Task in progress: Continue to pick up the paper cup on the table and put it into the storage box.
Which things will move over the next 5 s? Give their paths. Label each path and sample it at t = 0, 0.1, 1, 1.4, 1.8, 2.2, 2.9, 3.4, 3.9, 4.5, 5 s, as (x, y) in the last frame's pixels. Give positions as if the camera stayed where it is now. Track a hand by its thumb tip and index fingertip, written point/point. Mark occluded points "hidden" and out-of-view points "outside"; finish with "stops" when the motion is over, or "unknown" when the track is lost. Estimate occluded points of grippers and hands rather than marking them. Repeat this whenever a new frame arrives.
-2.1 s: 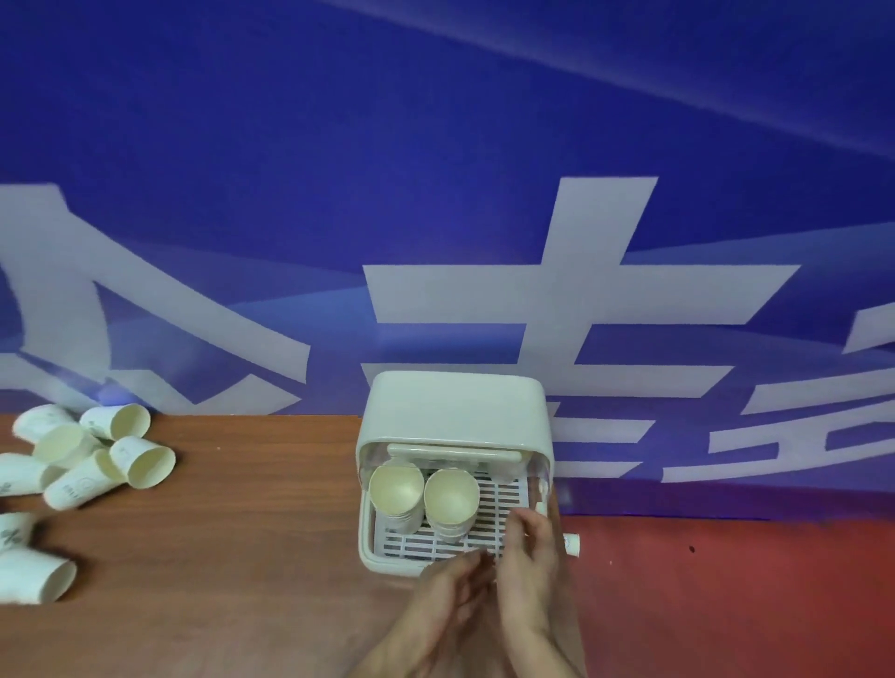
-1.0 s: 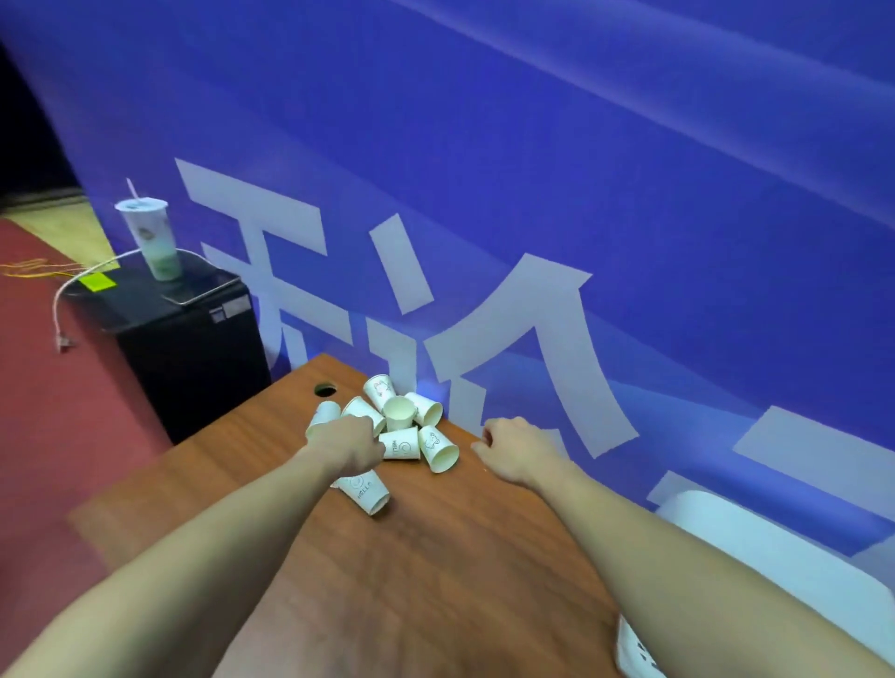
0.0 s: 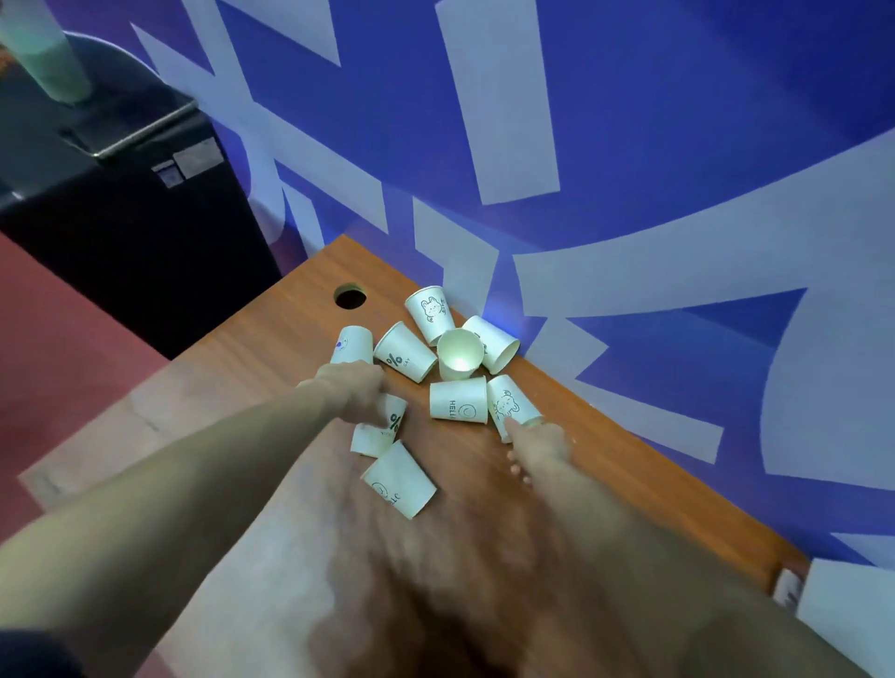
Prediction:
white paper cup with percent sign: (379, 426) (378, 428) (440, 448) (596, 610) outside outside outside outside outside hidden hidden
white paper cup with cartoon print: (512, 405) (512, 405) (563, 475) (713, 664) outside outside outside outside outside outside outside
left hand: (387, 420)/(376, 403) (383, 419)/(375, 404) (443, 460)/(423, 449) (604, 631)/(580, 598) outside outside outside outside outside outside outside
right hand: (509, 420)/(512, 436) (507, 417)/(509, 434) (578, 500)/(584, 506) outside outside outside outside outside outside outside outside

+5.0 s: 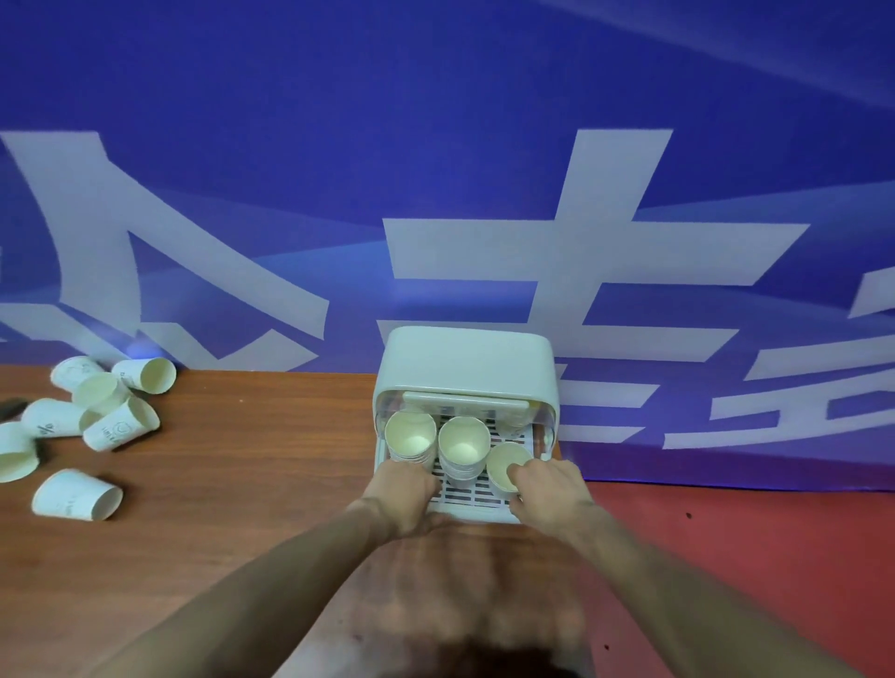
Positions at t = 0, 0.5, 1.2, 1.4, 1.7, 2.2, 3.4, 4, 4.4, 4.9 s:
white paper cup with HELLO smiley: (77, 496) (77, 496) (77, 496) (77, 496) (77, 496) (85, 477) (47, 470) (221, 469) (375, 482) (500, 470)
white paper cup with HELLO smiley: (120, 424) (120, 424) (120, 424) (120, 424) (120, 424) (117, 425) (117, 441) (282, 465) (428, 488) (598, 501)
left hand: (449, 515)/(421, 498) (346, 493)/(333, 462) (28, 507)/(20, 485) outside (9, 481)/(3, 471) (64, 474)/(64, 484) (30, 475)/(40, 475) (209, 470)/(214, 462) (367, 490)/(363, 482) (501, 487)/(481, 489)
right hand: (520, 484)/(522, 477) (393, 476)/(406, 459) (121, 478)/(146, 442) (85, 472)/(116, 444) (77, 439)/(104, 426) (109, 425)/(136, 418) (123, 443)/(146, 441) (288, 473)/(310, 471) (443, 494)/(464, 507) (602, 505)/(620, 513)

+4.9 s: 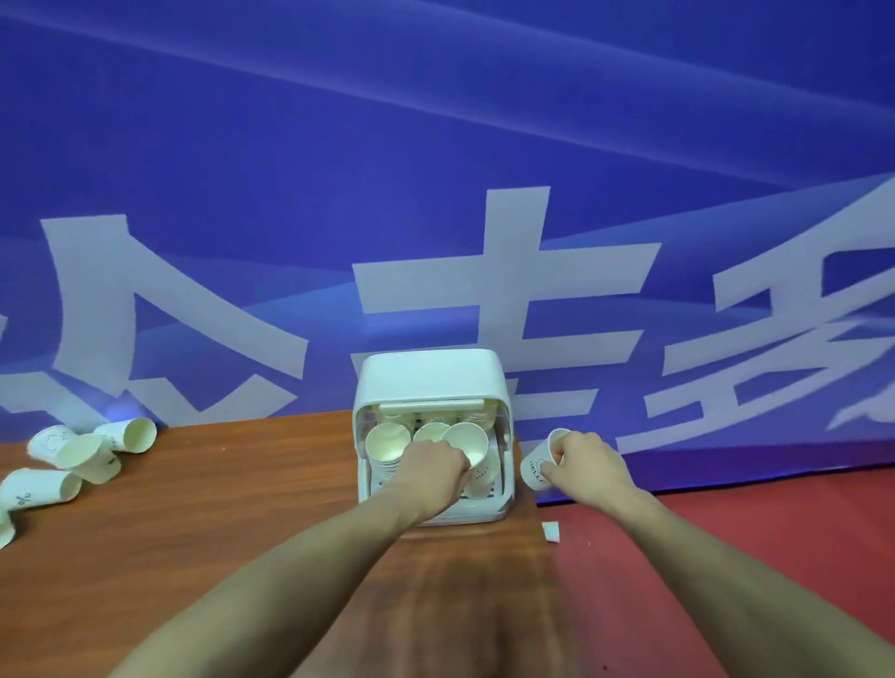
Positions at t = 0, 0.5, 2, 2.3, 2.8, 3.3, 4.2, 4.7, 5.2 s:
white paper cup with HELLO smiley: (544, 460) (559, 456) (478, 456) (474, 453) (468, 472) stops
white paper cup with blue logo: (4, 528) (4, 528) (4, 528) (4, 528) (4, 528) (4, 528) (4, 528) outside outside
left hand: (468, 464)/(453, 473) (473, 466)/(467, 473) (426, 494)/(413, 482) (413, 497)/(400, 487) (323, 450)/(308, 445) (91, 473)/(69, 473) outside outside outside
right hand: (549, 465)/(563, 468) (562, 464)/(578, 466) (501, 469)/(493, 470) (472, 459)/(483, 458) (382, 424)/(401, 422) (184, 432)/(212, 424) (23, 469)/(40, 455) (83, 461)/(76, 445) (107, 453)/(106, 461)

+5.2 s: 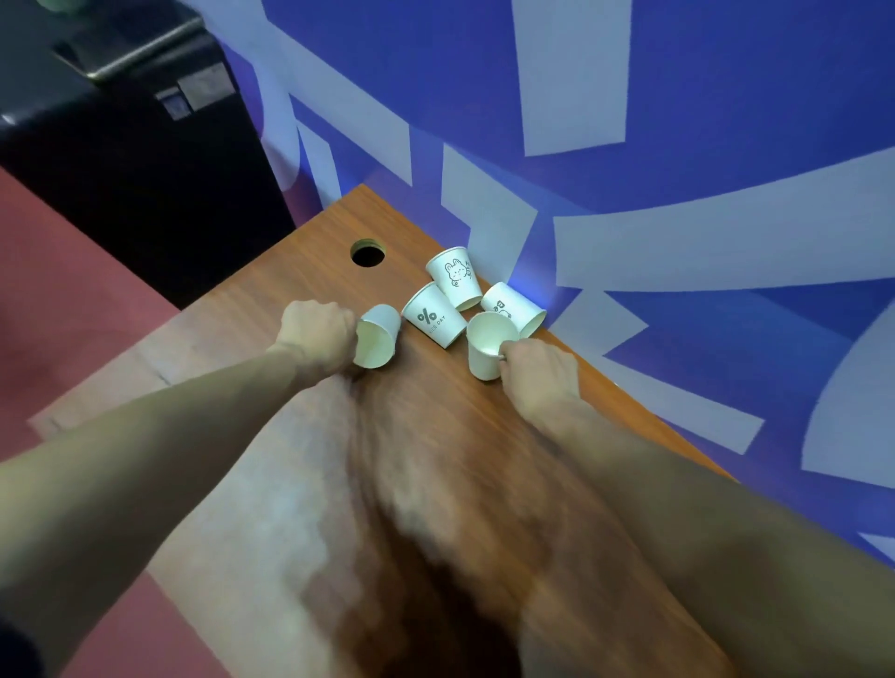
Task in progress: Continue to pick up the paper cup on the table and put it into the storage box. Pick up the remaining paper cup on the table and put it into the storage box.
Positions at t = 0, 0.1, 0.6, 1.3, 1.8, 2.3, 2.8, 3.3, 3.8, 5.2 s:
white paper cup with blue logo: (375, 337) (377, 338) (459, 386) outside outside outside outside outside hidden hidden
white paper cup: (489, 345) (501, 349) (620, 429) outside outside outside outside outside outside hidden
left hand: (343, 326)/(341, 335) (342, 325)/(339, 334) (428, 369)/(412, 370) outside outside outside outside outside outside outside
right hand: (520, 362)/(512, 369) (525, 369)/(521, 377) (632, 468)/(635, 483) outside outside outside outside outside outside outside

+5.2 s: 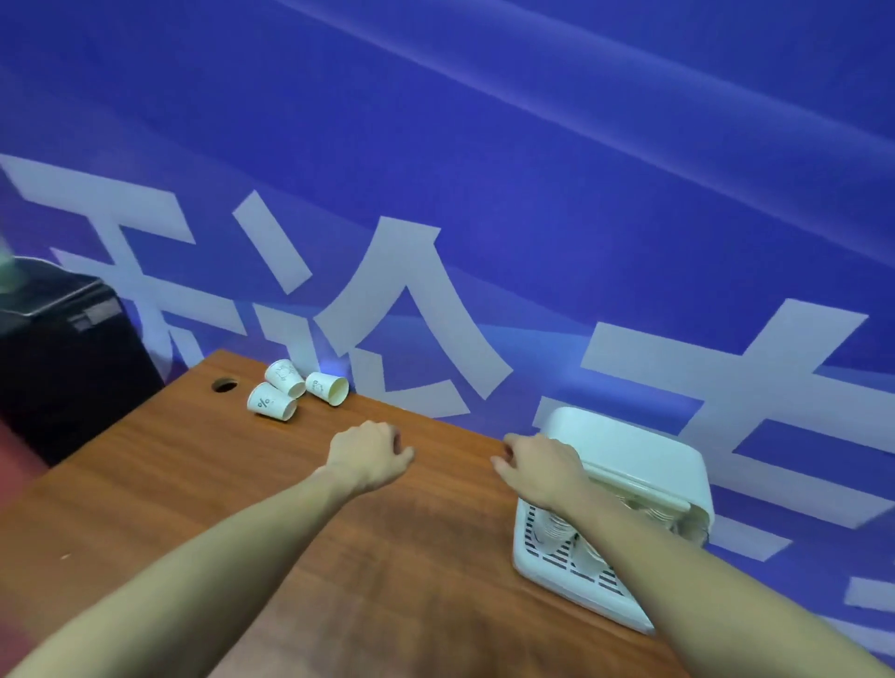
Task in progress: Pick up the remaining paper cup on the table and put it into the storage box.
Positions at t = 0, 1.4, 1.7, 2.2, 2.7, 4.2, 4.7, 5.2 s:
white paper cup with percent sign: (273, 403) (273, 403) (278, 407) (278, 398) (295, 423) (665, 527) (679, 542) (675, 554)
white paper cup with cartoon and lettering: (327, 389) (327, 389) (324, 386) (332, 384) (348, 415) (750, 608) (774, 616) (759, 598)
left hand: (415, 444)/(395, 452) (245, 385)/(232, 383) (258, 398)/(254, 403) (261, 392)/(261, 397) (282, 416)/(282, 420) (673, 550)/(650, 547) (673, 562)/(662, 557) (670, 565)/(651, 556)
right hand: (496, 454)/(513, 463) (312, 384)/(327, 385) (319, 388)/(328, 397) (331, 383)/(331, 391) (352, 410)/(355, 417) (779, 632)/(793, 651) (805, 639)/(820, 658) (784, 614)/(798, 634)

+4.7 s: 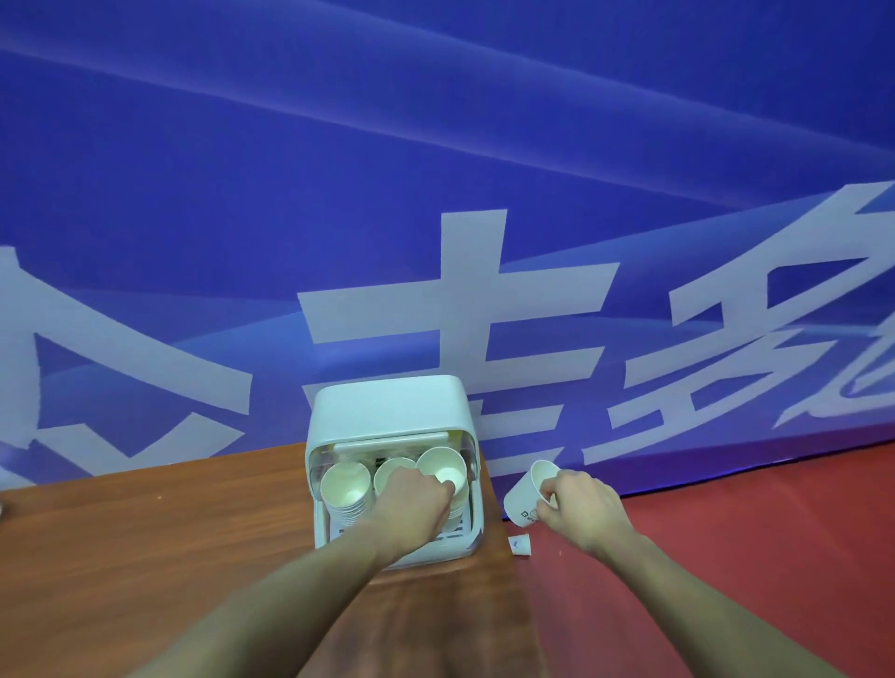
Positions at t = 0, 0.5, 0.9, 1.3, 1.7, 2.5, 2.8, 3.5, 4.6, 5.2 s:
white paper cup with cartoon and lettering: (530, 493) (518, 483) (465, 465) (456, 472) (445, 486) hidden hidden hidden hidden hidden
left hand: (439, 498)/(432, 497) (446, 497)/(433, 496) (407, 487)/(394, 473) (368, 498)/(357, 493) (372, 494)/(364, 491) (271, 507)/(264, 493) (95, 553)/(90, 535) outside outside outside
right hand: (547, 503)/(560, 513) (531, 491)/(544, 501) (478, 472)/(492, 485) (483, 549)/(472, 526) (472, 505)/(457, 502) (360, 489)/(373, 479) (242, 506)/(260, 496) outside outside outside

